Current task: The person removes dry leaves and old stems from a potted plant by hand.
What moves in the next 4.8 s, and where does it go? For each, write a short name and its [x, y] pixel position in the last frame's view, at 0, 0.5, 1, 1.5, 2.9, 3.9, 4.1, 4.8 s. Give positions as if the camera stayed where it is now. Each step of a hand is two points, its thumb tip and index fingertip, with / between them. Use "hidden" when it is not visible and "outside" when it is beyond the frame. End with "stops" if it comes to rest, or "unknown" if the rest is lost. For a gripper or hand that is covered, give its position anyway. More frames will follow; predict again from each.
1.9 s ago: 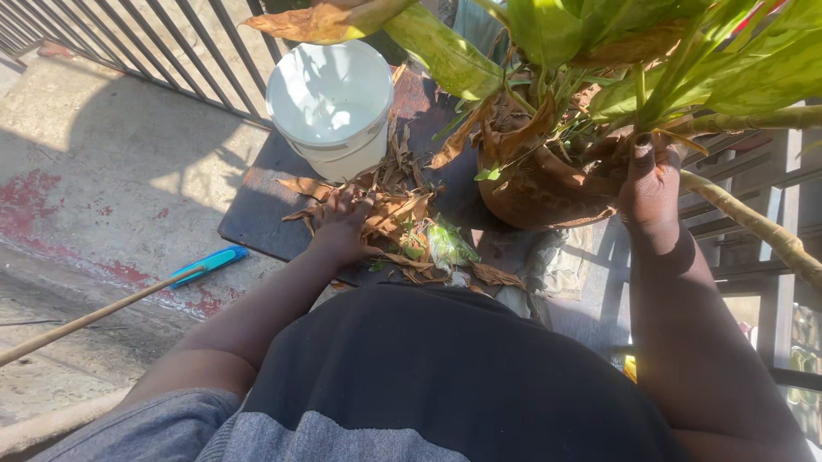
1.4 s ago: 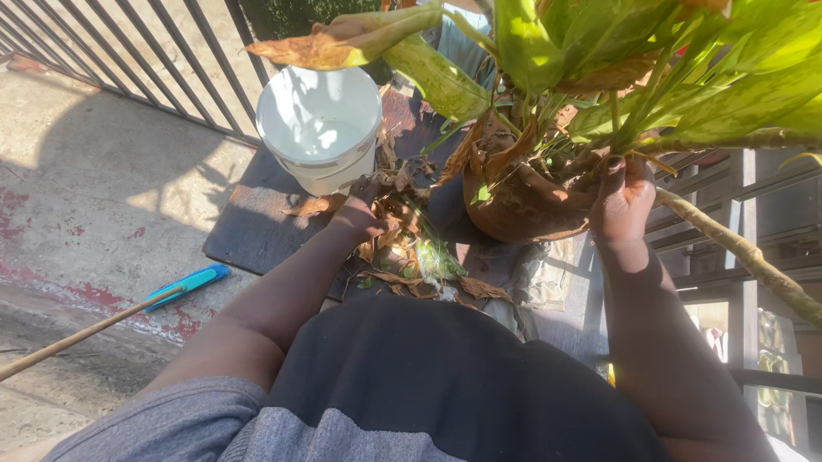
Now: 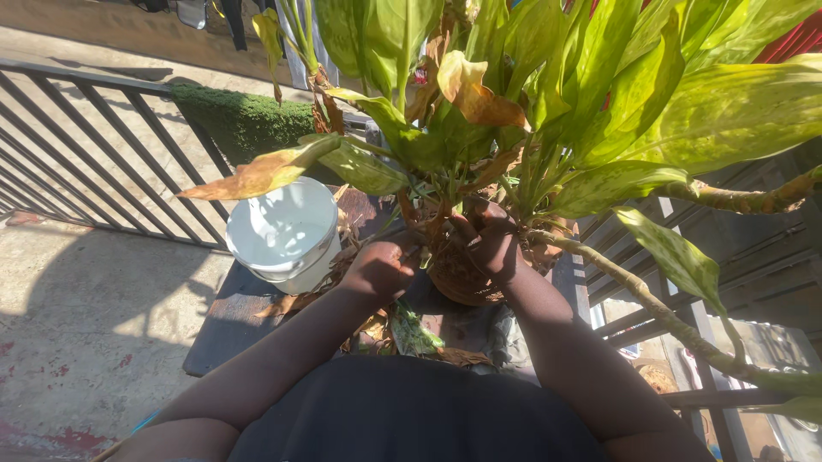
left hand: [404, 264]/[413, 256] [421, 189]/[424, 178] [419, 164]/[422, 174] [409, 214]/[415, 212] [399, 202]/[401, 199] [403, 230]/[404, 211] [415, 199]/[418, 193] [351, 256]/[352, 253]

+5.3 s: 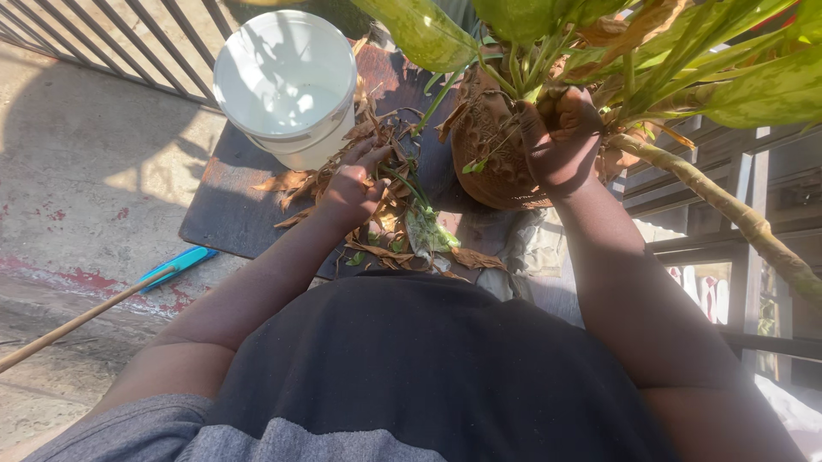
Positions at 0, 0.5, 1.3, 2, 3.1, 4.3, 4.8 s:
small clear plastic bag with green contents: [428, 234] [414, 211] [441, 175] [224, 182] [269, 169] stops
pile of dry brown leaves: [375, 199] [360, 167] [326, 164] [320, 170] [383, 181] [363, 166] [363, 166]
left hand: [383, 186]/[386, 149] [351, 202]/[352, 170] [347, 202]/[355, 185] [244, 195]/[232, 181] [412, 198]/[428, 156] [434, 162]/[446, 150] [459, 158]/[460, 180]
right hand: [525, 106]/[543, 104] [414, 233]/[425, 228] [469, 181]/[468, 177] [371, 215]/[382, 208] [544, 280]/[564, 282] [481, 144]/[478, 127] [544, 141]/[550, 129]

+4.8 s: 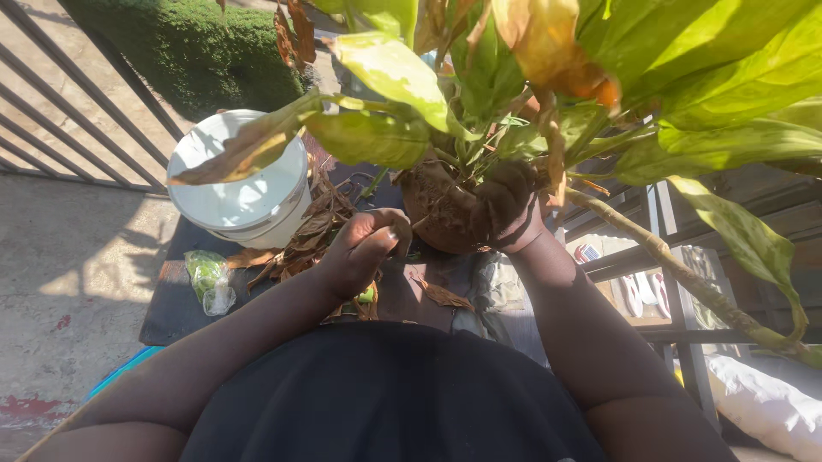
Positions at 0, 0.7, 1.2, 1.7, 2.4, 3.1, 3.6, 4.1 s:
leafy plant in terracotta pot: [469, 173] [484, 184] [476, 189] [481, 184] [484, 180] [479, 184] [479, 183] [474, 174]
left hand: [396, 232]/[401, 249] [465, 171]/[456, 196] [451, 169]/[459, 159] [463, 207]/[469, 195] [458, 149]/[470, 155] [467, 194]/[463, 201] [490, 285]/[467, 278] [420, 294]/[415, 284]
right hand: [471, 200]/[471, 190] [496, 225]/[525, 217] [497, 225]/[526, 218] [510, 222]/[535, 219] [507, 220]/[528, 210] [498, 224]/[528, 216] [499, 225]/[529, 220] [481, 212]/[479, 202]

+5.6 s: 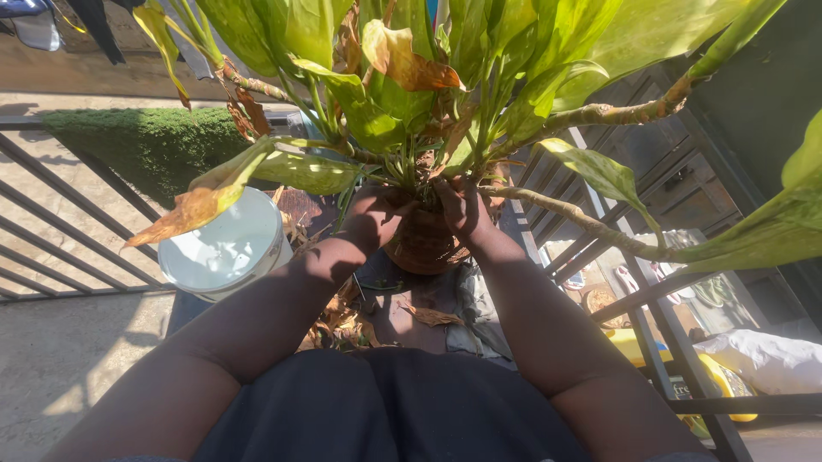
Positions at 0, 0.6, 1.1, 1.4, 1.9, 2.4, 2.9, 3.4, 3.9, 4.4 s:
leafy plant in terracotta pot: [426, 190] [433, 189] [439, 190] [440, 198] [447, 196] [454, 193] [455, 193] [457, 192] [457, 192] [440, 193]
left hand: [409, 206]/[409, 199] [413, 186]/[415, 189] [371, 229]/[371, 222] [438, 231]/[440, 224] [422, 196]/[426, 192] [452, 192]/[446, 196] [451, 165]/[452, 160] [455, 194]/[452, 194] [407, 239]/[408, 233] [351, 282]/[351, 272]
right hand: [438, 182]/[432, 186] [432, 191]/[426, 186] [455, 196]/[482, 176] [459, 188]/[468, 177] [474, 182]/[471, 181] [473, 183]/[468, 186] [470, 191]/[464, 186] stops

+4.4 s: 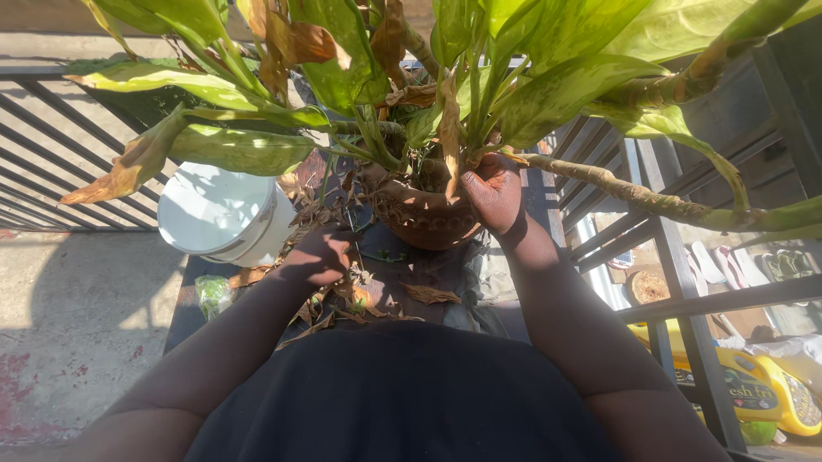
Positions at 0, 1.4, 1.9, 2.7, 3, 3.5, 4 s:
left hand: [346, 260]/[349, 248] [435, 172]/[439, 163] [456, 168]/[450, 161] [345, 243]/[357, 228] [327, 243]/[329, 231] [395, 204]/[393, 202] [359, 245]/[358, 234]
right hand: [464, 170]/[456, 159] [465, 163]/[460, 154] [464, 160]/[460, 153] [466, 166]/[462, 157] [462, 167]/[463, 170] [438, 210]/[470, 192] [432, 154]/[439, 150]

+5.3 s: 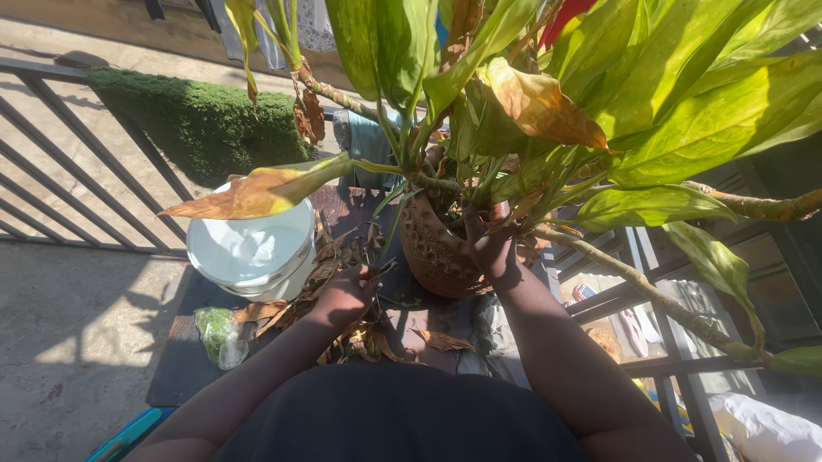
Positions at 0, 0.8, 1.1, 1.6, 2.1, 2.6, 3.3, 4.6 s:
leafy plant in terracotta pot: [462, 212] [458, 218] [458, 211] [457, 224] [464, 220] [479, 219] [488, 214] [468, 220]
left hand: [372, 283]/[376, 273] [347, 290]/[350, 268] [319, 279]/[321, 261] [328, 285]/[332, 265] [349, 280]/[353, 270] [444, 277]/[469, 244] [448, 263]/[459, 241] [433, 237]/[439, 216]
right hand: [468, 204]/[474, 189] [396, 230]/[420, 185] [396, 216]/[395, 201] [416, 220]/[413, 190] [481, 262]/[484, 249] [483, 257]/[493, 253] [512, 233]/[541, 207] [454, 246]/[465, 244]

